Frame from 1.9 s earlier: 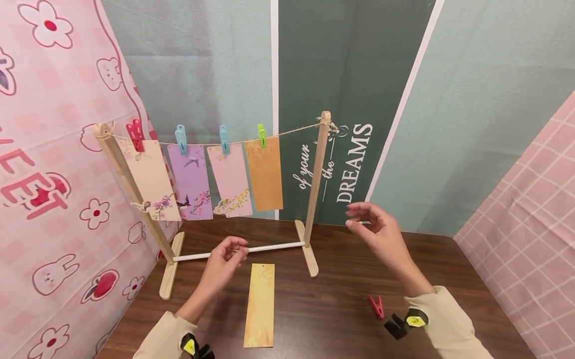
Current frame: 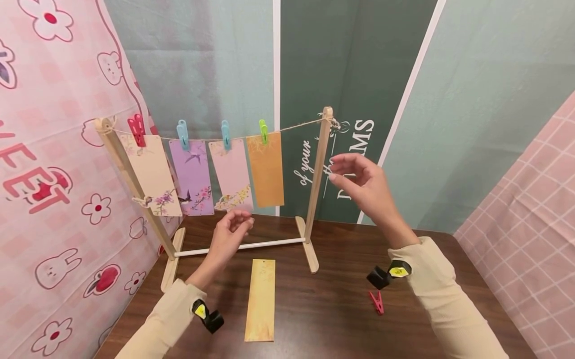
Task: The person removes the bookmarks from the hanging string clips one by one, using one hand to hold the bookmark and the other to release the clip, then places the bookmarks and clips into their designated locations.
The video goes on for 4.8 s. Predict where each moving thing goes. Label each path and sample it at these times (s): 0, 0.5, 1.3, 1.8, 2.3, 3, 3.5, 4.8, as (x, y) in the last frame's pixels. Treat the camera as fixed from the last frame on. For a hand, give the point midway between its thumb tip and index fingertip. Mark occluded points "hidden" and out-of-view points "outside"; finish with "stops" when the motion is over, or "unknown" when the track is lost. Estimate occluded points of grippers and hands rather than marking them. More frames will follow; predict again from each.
left hand: (255, 220) (254, 215) (253, 209) (254, 205) (254, 203) (259, 201) (260, 202) (265, 209)
right hand: (339, 168) (339, 156) (316, 140) (305, 128) (294, 119) (272, 115) (267, 117) (265, 126)

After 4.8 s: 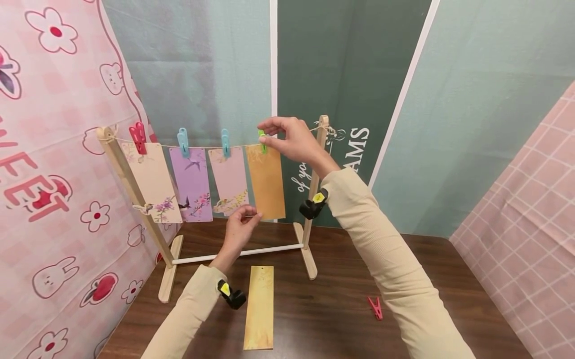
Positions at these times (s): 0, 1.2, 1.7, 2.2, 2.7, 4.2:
green clothespin: (263, 141) (263, 140) (264, 135) (266, 129) (267, 129) (285, 137)
left hand: (264, 215) (260, 214) (259, 216) (259, 216) (257, 218) (255, 224)
right hand: (263, 133) (265, 131) (267, 127) (269, 121) (272, 122) (290, 127)

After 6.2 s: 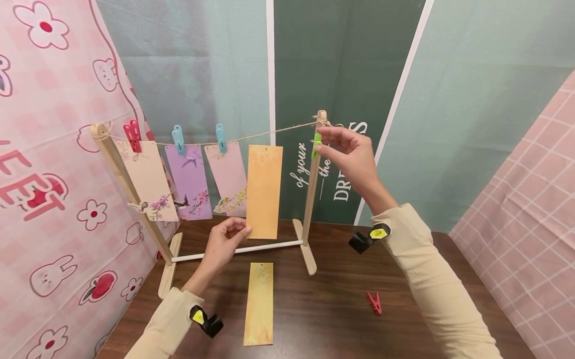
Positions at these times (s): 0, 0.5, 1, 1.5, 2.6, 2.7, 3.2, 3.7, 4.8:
orange bookmark: (264, 192) (265, 195) (261, 200) (262, 204) (259, 217) (259, 219) (259, 226) (258, 232) (257, 249)
green clothespin: (317, 145) (324, 150) (335, 156) (346, 170) (370, 186) (374, 188) (383, 199) (386, 213) (390, 240)
left hand: (253, 229) (254, 231) (251, 236) (250, 241) (249, 254) (248, 256) (247, 263) (247, 268) (247, 286)
right hand: (324, 138) (333, 145) (342, 151) (352, 165) (380, 184) (383, 185) (393, 198) (397, 212) (400, 237)

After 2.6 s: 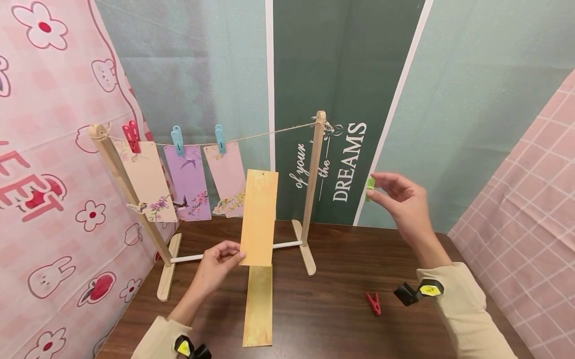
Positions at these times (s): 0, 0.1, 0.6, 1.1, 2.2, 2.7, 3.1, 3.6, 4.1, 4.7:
orange bookmark: (259, 217) (258, 219) (258, 226) (258, 233) (257, 250) (258, 258) (258, 262) (257, 269) (258, 279) (259, 289)
green clothespin: (369, 186) (373, 188) (383, 200) (385, 213) (389, 240) (390, 249) (393, 256) (398, 266) (396, 275) (395, 282)
left hand: (248, 255) (248, 257) (246, 264) (246, 269) (246, 287) (247, 295) (248, 299) (247, 305) (248, 316) (249, 326)
right hand: (380, 185) (382, 186) (392, 199) (396, 213) (400, 238) (400, 246) (403, 253) (409, 262) (406, 271) (404, 278)

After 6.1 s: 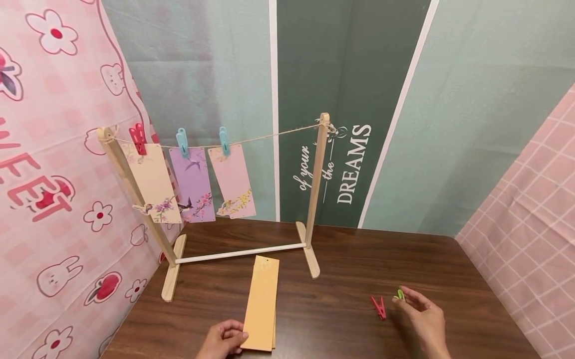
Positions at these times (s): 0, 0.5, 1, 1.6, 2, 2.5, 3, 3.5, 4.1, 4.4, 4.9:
green clothespin: (400, 297) (399, 302) (395, 307) (395, 311) stops
left hand: (251, 339) (250, 341) (249, 342) (250, 345) (248, 345) (247, 345) (246, 345) (245, 339) (240, 323) (239, 318) (234, 305)
right hand: (406, 297) (406, 304) (404, 310) (405, 314) (405, 315) (405, 315) (404, 313) (406, 310) (404, 301) (400, 294) (393, 280)

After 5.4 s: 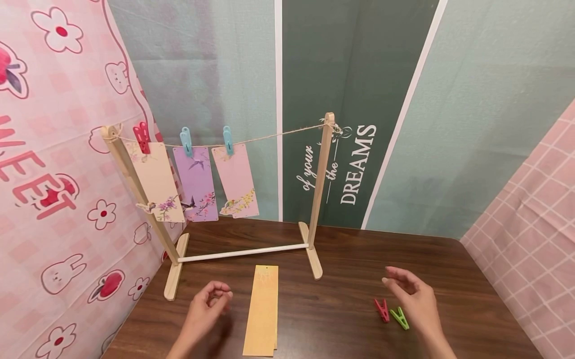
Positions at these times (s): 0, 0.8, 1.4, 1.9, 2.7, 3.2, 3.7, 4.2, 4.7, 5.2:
left hand: (233, 296) (227, 279) (227, 270) (227, 259) (223, 243) (222, 233) (226, 229) (231, 227) stops
right hand: (394, 275) (378, 253) (366, 242) (357, 232) (346, 215) (339, 203) (324, 193) (312, 178) (299, 170) (292, 163)

